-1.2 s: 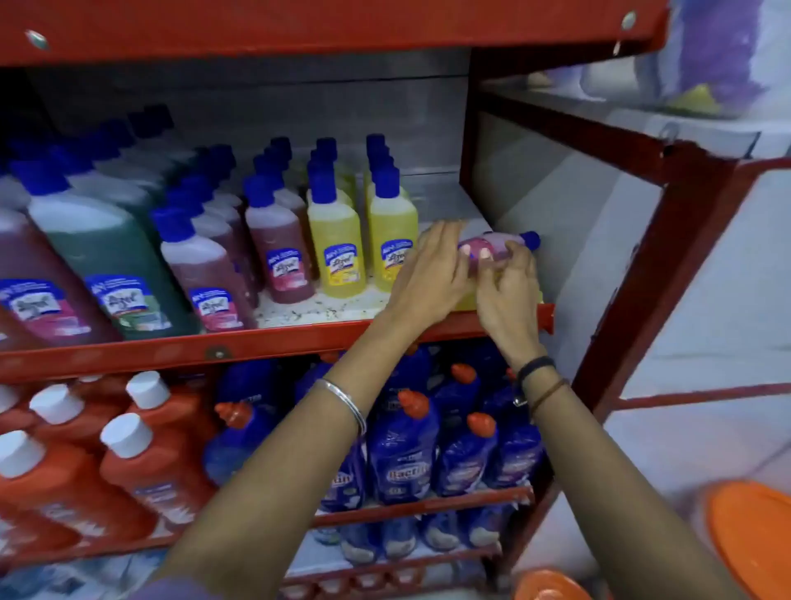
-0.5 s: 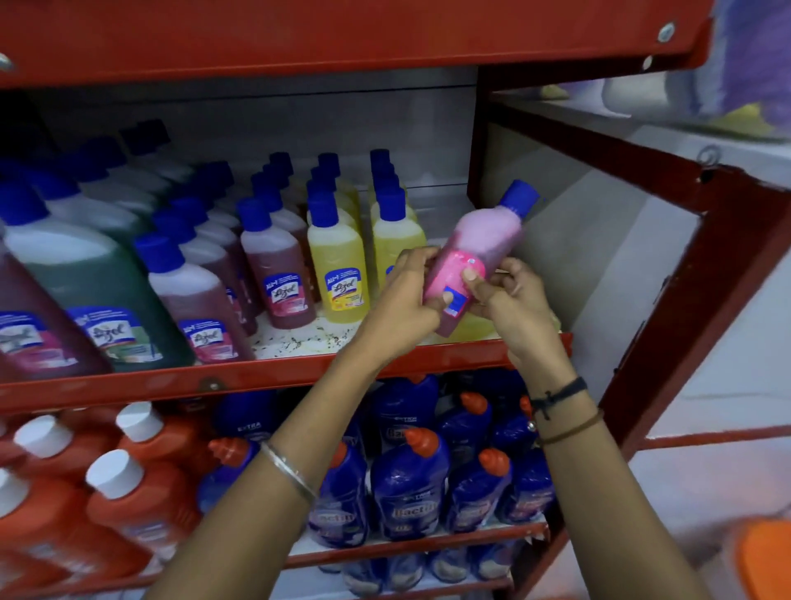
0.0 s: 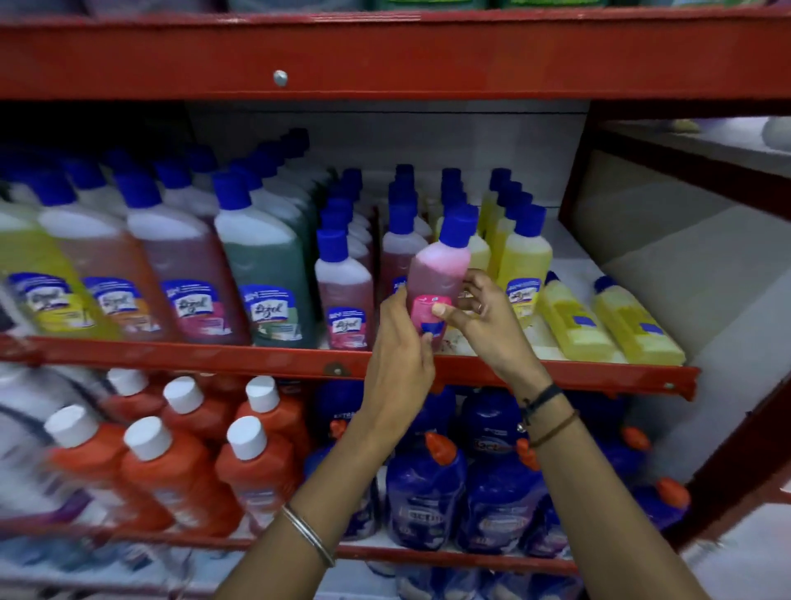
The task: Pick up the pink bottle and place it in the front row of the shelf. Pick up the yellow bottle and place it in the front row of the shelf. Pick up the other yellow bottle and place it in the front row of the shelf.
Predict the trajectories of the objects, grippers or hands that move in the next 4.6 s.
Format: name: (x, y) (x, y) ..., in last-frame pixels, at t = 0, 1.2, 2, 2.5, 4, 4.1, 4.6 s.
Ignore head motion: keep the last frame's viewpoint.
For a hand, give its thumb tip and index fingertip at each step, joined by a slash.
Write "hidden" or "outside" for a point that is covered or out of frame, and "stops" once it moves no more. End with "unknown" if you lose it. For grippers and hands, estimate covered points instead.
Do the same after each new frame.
small pink bottle with blue cap: (436, 280) (412, 288) stops
small yellow bottle with blue cap: (572, 319) (572, 319) (590, 288) (489, 292) (473, 299) stops
small yellow bottle with blue cap: (635, 324) (635, 324) (635, 324) (635, 324) (624, 321) (624, 316) (569, 291)
left hand: (423, 334)/(406, 285) (430, 370)/(416, 300) (587, 337)/(565, 303) (476, 344)/(465, 291) (612, 330)/(595, 316) (629, 330)/(599, 322) (560, 341)/(556, 285)
right hand: (432, 306)/(443, 274) (441, 311)/(445, 298) (586, 314)/(601, 311) (489, 319)/(497, 298) (654, 320)/(661, 327) (635, 322)/(648, 328) (578, 319)/(581, 297)

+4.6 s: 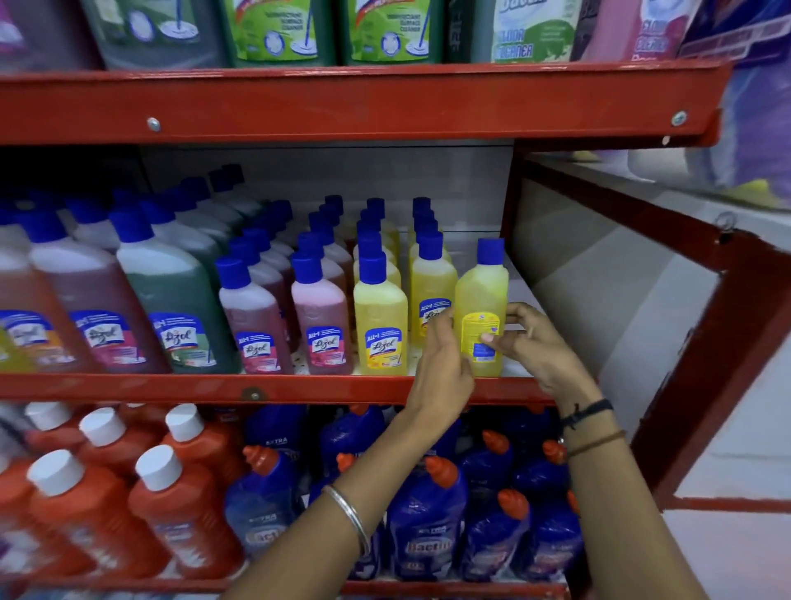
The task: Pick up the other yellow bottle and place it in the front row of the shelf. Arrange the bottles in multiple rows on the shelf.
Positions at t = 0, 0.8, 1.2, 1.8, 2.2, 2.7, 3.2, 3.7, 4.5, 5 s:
small pink bottle with blue cap: (323, 319) (323, 319) (323, 319) (323, 319) (323, 319) (325, 324) (318, 325) (289, 326) (283, 325) (283, 325)
small yellow bottle with blue cap: (381, 320) (381, 320) (381, 320) (387, 321) (387, 319) (378, 324) (377, 323) (402, 320) stops
small yellow bottle with blue cap: (481, 310) (448, 315) (444, 317) (439, 322) (439, 322) (456, 321) stops
left hand: (463, 358)/(456, 305) (439, 375)/(426, 312) (434, 387)/(410, 315) (377, 274)/(369, 269) (371, 277)/(366, 268) (325, 275)/(305, 251) (319, 284)/(304, 254) (247, 285)/(233, 264) (129, 274)/(117, 233) (48, 239)/(47, 243)
right hand: (481, 337)/(488, 316) (437, 340)/(444, 321) (438, 346)/(440, 331) (425, 281)/(426, 273) (421, 285)/(431, 274) (356, 284)/(377, 251) (352, 282)/(373, 258) (282, 276)/(304, 235) (252, 274)/(303, 237) (106, 219)/(161, 229)

